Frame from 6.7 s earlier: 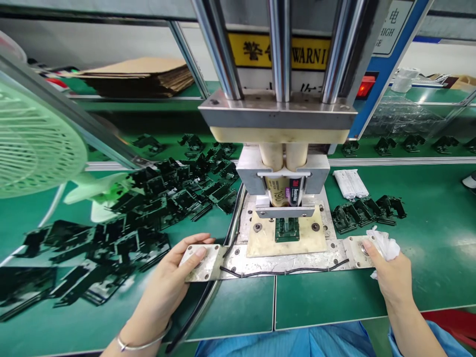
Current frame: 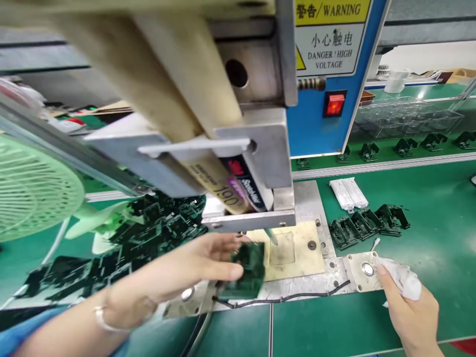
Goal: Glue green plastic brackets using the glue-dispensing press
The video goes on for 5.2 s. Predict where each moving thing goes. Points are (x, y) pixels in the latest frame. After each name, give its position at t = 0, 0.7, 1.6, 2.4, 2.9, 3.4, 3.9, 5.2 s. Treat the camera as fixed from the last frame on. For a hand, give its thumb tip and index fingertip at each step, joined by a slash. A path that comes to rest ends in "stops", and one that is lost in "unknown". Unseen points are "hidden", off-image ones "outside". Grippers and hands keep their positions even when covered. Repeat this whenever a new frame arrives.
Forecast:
green plastic bracket: (246, 269) (283, 249) stops
white wiping cloth: (402, 280) (402, 274) (394, 263) stops
left hand: (251, 274)/(260, 249) (254, 265)/(250, 228) (197, 274)/(204, 265) stops
right hand: (379, 268)/(375, 266) (376, 263)/(378, 260) (367, 258)/(379, 259) (367, 256)/(376, 257) (366, 257)/(377, 258) (366, 256)/(375, 259) (366, 257)/(375, 257) (366, 258)/(379, 258)

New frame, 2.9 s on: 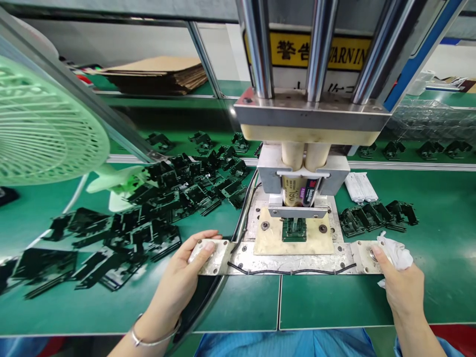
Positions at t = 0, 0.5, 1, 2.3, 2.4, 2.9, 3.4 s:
green plastic bracket: (294, 230) (294, 230) (294, 230) (294, 230) (294, 230) (286, 245) (286, 299)
white wiping cloth: (396, 254) (396, 254) (396, 254) (396, 255) (397, 256) (397, 258) (372, 326)
right hand: (371, 245)/(379, 249) (372, 244)/(377, 249) (372, 245)/(378, 247) (370, 247)/(380, 249) (371, 247)/(380, 250) (371, 249)/(382, 251) (351, 304)/(366, 318)

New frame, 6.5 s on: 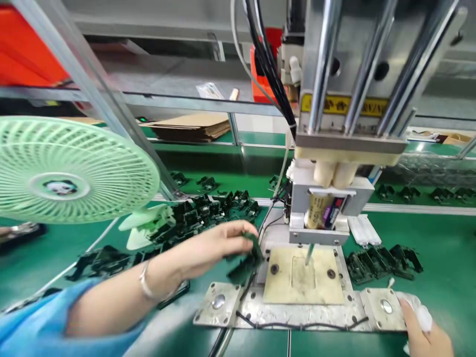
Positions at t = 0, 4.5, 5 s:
green plastic bracket: (245, 260) (307, 267) (307, 267)

